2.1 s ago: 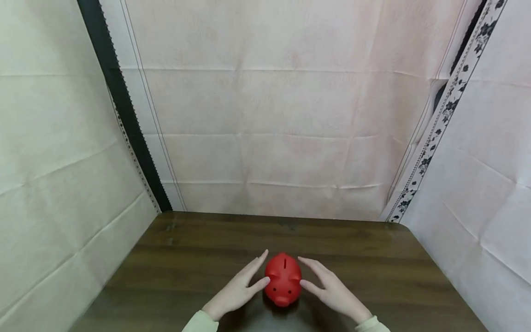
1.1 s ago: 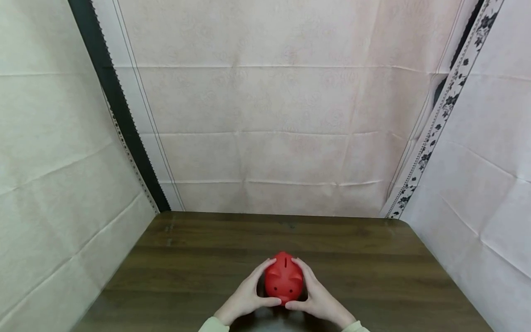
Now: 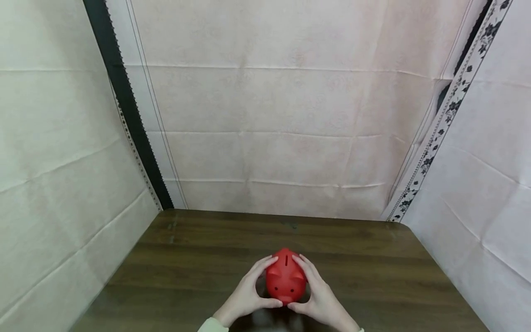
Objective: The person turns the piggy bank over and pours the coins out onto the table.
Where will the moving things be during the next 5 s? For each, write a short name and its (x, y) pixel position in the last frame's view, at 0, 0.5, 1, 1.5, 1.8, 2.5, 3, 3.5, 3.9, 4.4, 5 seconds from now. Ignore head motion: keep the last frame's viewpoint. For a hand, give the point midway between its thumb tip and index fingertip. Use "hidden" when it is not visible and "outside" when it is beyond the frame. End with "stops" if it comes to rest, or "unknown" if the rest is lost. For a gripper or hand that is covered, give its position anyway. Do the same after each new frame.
left hand: (279, 279) (281, 274) (285, 278) (281, 276) (282, 274) (280, 276) (286, 282) (281, 278) (279, 276) (274, 266) (271, 268)
right hand: (288, 280) (287, 279) (290, 282) (294, 279) (292, 277) (291, 276) (286, 282) (290, 273) (300, 267) (296, 273) (301, 267)

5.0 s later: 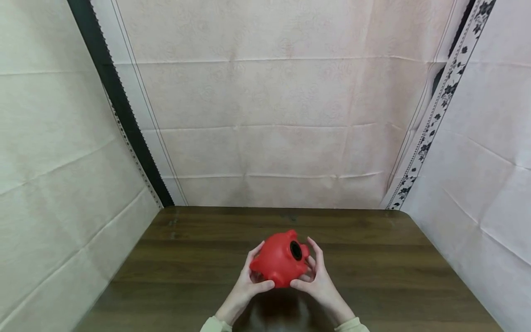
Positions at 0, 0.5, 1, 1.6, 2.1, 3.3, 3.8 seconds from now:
round black plug: (295, 250) (291, 249) (290, 255) (284, 254) (285, 247) (276, 248) (272, 248)
right hand: (297, 259) (301, 258) (299, 264) (294, 262) (292, 252) (282, 253) (283, 259)

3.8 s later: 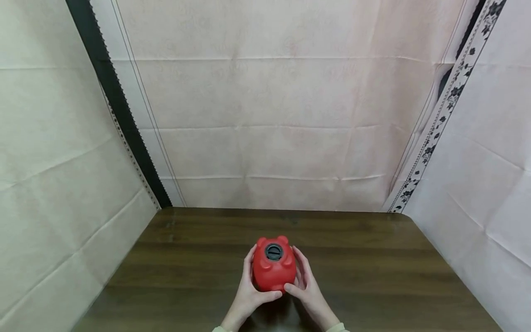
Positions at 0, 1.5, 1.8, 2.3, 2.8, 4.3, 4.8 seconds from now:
red piggy bank: (274, 264) (278, 266) (276, 268) (275, 267) (276, 268) (282, 274) (284, 278)
round black plug: (274, 252) (279, 253) (276, 254) (278, 255) (280, 256) (288, 262) (290, 267)
left hand: (266, 266) (268, 267) (268, 268) (269, 268) (271, 270) (278, 274) (280, 277)
right hand: (286, 263) (287, 266) (286, 267) (282, 252) (278, 256) (285, 262) (285, 266)

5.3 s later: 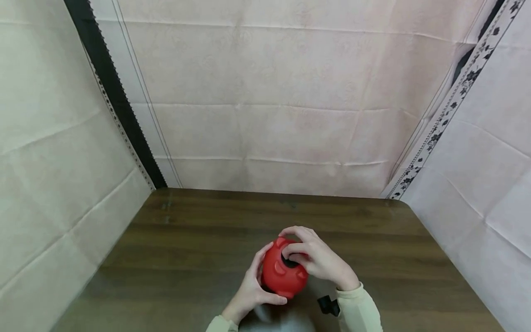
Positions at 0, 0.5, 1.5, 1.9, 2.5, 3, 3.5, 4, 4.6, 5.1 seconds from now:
red piggy bank: (284, 269) (286, 270) (286, 268) (286, 267) (289, 270) (290, 277) (291, 277) (291, 276) (286, 267) (282, 263)
round black plug: (290, 259) (291, 260) (293, 256) (292, 254) (295, 259) (298, 267) (299, 265) (299, 264) (307, 258) (308, 253)
right hand: (286, 260) (287, 261) (290, 257) (291, 254) (290, 259) (291, 267) (295, 266) (297, 263) (302, 256) (305, 252)

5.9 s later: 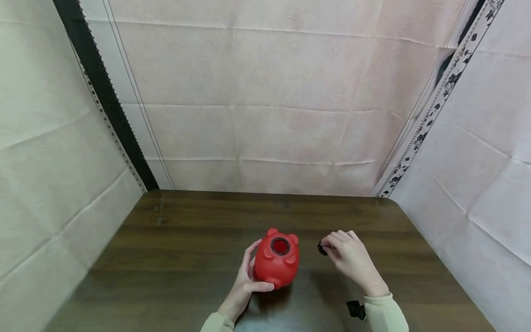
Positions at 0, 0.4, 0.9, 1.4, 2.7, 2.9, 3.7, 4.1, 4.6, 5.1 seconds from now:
red piggy bank: (276, 259) (276, 258) (277, 259) (278, 260) (277, 259) (277, 260) (279, 258) (283, 249) (280, 246) (275, 250)
round black plug: (324, 249) (333, 254) (339, 260) (341, 263) stops
right hand: (321, 248) (332, 253) (339, 258) (339, 262) (291, 241) (282, 246) (279, 250) (285, 241) (284, 237) (279, 240)

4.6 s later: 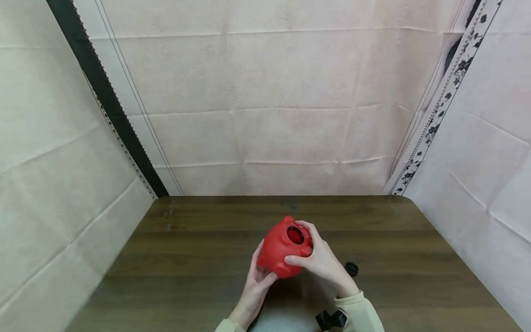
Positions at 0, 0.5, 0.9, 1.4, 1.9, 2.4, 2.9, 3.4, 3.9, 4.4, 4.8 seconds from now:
red piggy bank: (285, 248) (279, 252) (272, 253) (274, 254) (275, 254) (278, 253) (279, 255) (279, 254) (283, 259) (284, 257) (283, 249)
right hand: (288, 239) (283, 242) (285, 244) (283, 248) (286, 249) (289, 248) (291, 246) (290, 249) (290, 255) (288, 254) (288, 248)

